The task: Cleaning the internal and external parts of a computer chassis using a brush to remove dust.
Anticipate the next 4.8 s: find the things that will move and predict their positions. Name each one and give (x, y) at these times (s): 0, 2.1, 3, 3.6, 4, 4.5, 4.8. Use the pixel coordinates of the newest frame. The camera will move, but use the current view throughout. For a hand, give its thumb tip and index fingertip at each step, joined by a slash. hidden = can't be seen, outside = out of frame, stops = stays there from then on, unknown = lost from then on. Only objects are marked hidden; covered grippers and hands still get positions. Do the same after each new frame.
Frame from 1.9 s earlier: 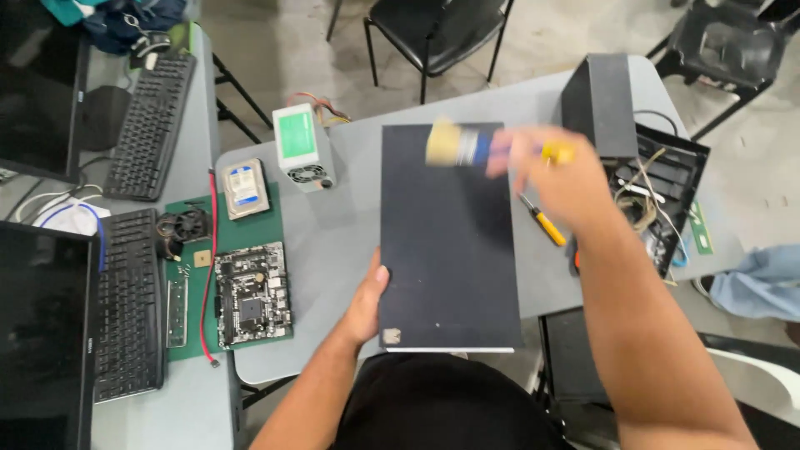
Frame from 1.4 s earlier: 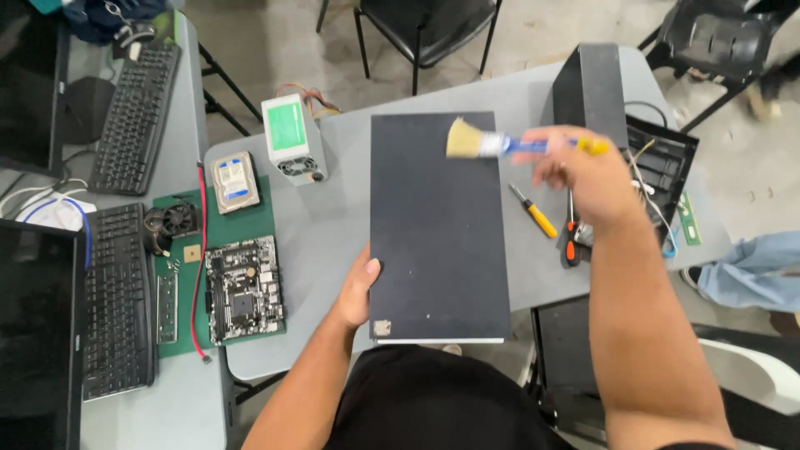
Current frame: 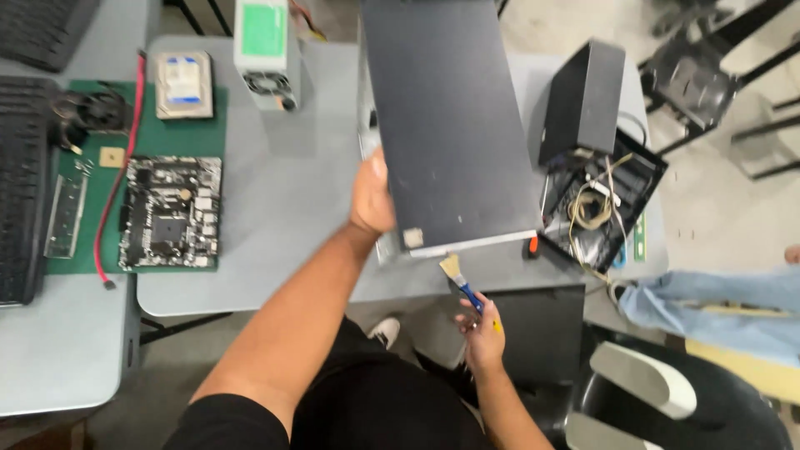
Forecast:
black computer chassis: (448, 125) hidden (440, 144) (447, 128) (450, 131) (451, 140) (454, 151)
blue and yellow paintbrush: (470, 295) (464, 243) (499, 274) (511, 265) (517, 303) (480, 279) (503, 282)
right hand: (491, 303)/(476, 294) (460, 249)/(443, 239) (504, 283)/(491, 272) (512, 277)/(498, 266) (518, 330)/(507, 310) (484, 293)/(480, 285) (507, 294)/(495, 284)

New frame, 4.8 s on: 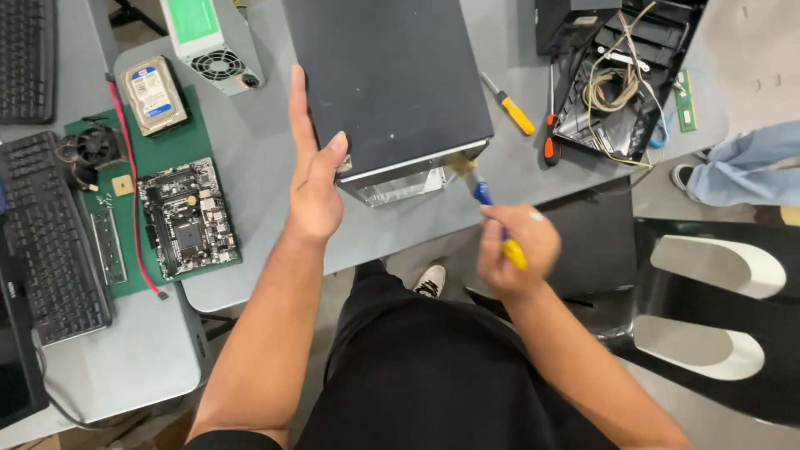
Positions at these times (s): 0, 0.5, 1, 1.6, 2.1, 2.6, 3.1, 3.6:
black computer chassis: (385, 77) (387, 75) (384, 75) (330, 87) (297, 89) (278, 86) (282, 76) (331, 77)
blue and yellow paintbrush: (488, 206) (461, 193) (465, 235) (470, 258) (557, 172) (424, 185) (385, 162) (448, 167)
left hand: (338, 137)/(299, 74) (339, 134)/(297, 73) (331, 126)/(295, 63) (253, 164)/(249, 125) (201, 174)/(209, 138) (180, 179)/(186, 148) (183, 171)/(188, 138) (229, 157)/(236, 124)
right hand: (493, 219)/(481, 210) (465, 203)/(463, 202) (467, 246)/(461, 231) (487, 233)/(475, 246) (589, 186)/(570, 197) (448, 171)/(425, 181) (412, 146)/(406, 158) (459, 158)/(443, 171)

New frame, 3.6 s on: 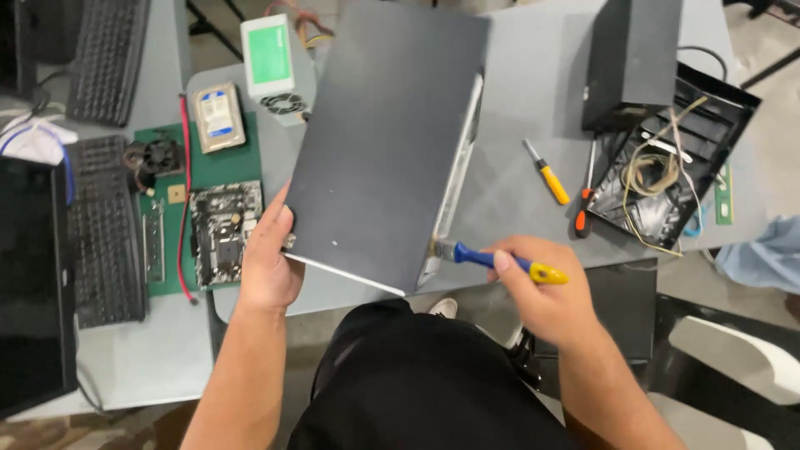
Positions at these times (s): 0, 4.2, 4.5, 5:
black computer chassis: (390, 148) (451, 182) (450, 179) (445, 158)
blue and yellow paintbrush: (488, 259) (467, 278) (453, 281) (447, 271)
left hand: (289, 210)/(298, 178) (427, 174)/(395, 148) (424, 181)/(410, 138) (425, 174)/(411, 111)
right hand: (500, 255)/(483, 259) (458, 276)/(455, 262) (443, 277)/(445, 265) (436, 267)/(435, 253)

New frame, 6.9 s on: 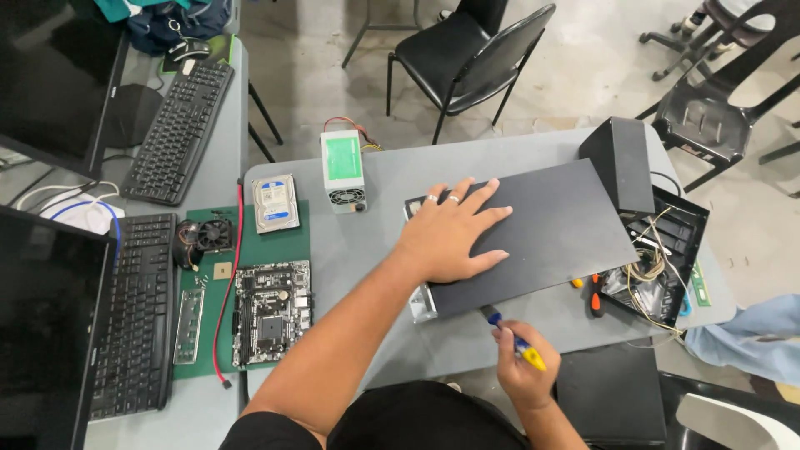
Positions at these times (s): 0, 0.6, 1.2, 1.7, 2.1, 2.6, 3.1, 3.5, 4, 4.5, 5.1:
blue and yellow paintbrush: (512, 337) (504, 332) (500, 328) (505, 317) (513, 326) (558, 332) (545, 336) (560, 343) (544, 345) (539, 344) (564, 346)
left hand: (503, 255)/(506, 209) (503, 252)/(506, 210) (505, 254)/(510, 212) (505, 245)/(482, 192) (497, 236)/(488, 202) (495, 237)/(486, 201) (497, 237)/(486, 202) (497, 234)/(486, 201) (494, 229)/(484, 202) stops
right hand: (502, 324)/(499, 324) (494, 319)/(489, 319) (490, 325)/(486, 323) (500, 324)/(494, 322) (516, 336)/(507, 332) (551, 331)/(539, 328) (543, 333)/(529, 329) (549, 336)/(534, 330) (536, 345)/(522, 335) (526, 342)/(515, 333) (547, 335)/(535, 328)

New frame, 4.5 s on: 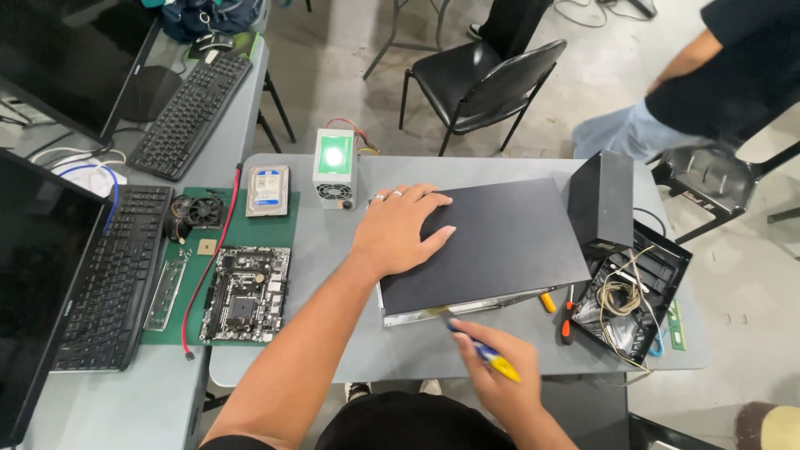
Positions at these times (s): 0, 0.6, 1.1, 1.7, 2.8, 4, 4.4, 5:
blue and yellow paintbrush: (475, 344) (498, 348) (500, 349) (490, 344) (487, 348) (481, 329) (492, 342) (481, 341)
right hand: (463, 340)/(455, 331) (484, 336)/(475, 329) (488, 340)/(479, 332) (476, 332)/(468, 328) (473, 336)/(465, 329) (470, 322)/(463, 319) (475, 330)/(466, 322) (466, 327)/(459, 321)

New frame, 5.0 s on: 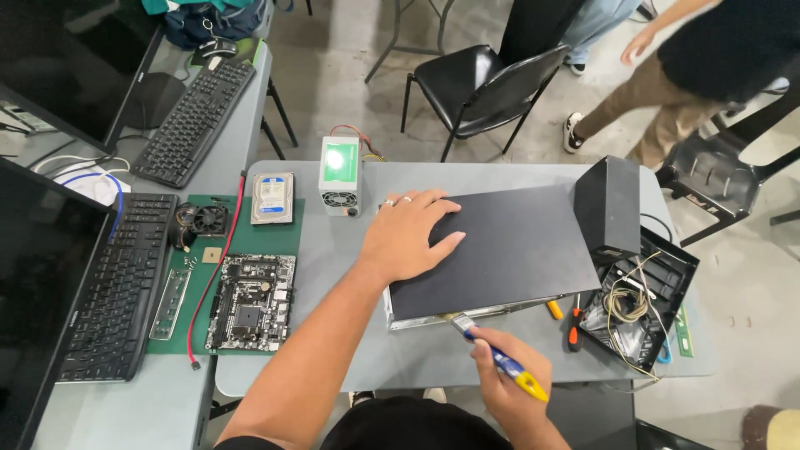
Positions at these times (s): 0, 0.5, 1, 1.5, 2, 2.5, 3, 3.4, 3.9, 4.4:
blue and yellow paintbrush: (492, 354) (488, 348) (484, 340) (471, 335) (500, 351) (502, 358) (502, 348) (534, 353) (530, 369) (504, 346)
right hand: (477, 340)/(470, 333) (472, 335)/(463, 328) (464, 330)/(456, 326) (462, 327)/(454, 330) (482, 329)/(475, 323) (484, 341)/(474, 327) (490, 337)/(480, 328) (514, 330)/(503, 323) (517, 346)/(504, 337) (487, 340)/(482, 332)

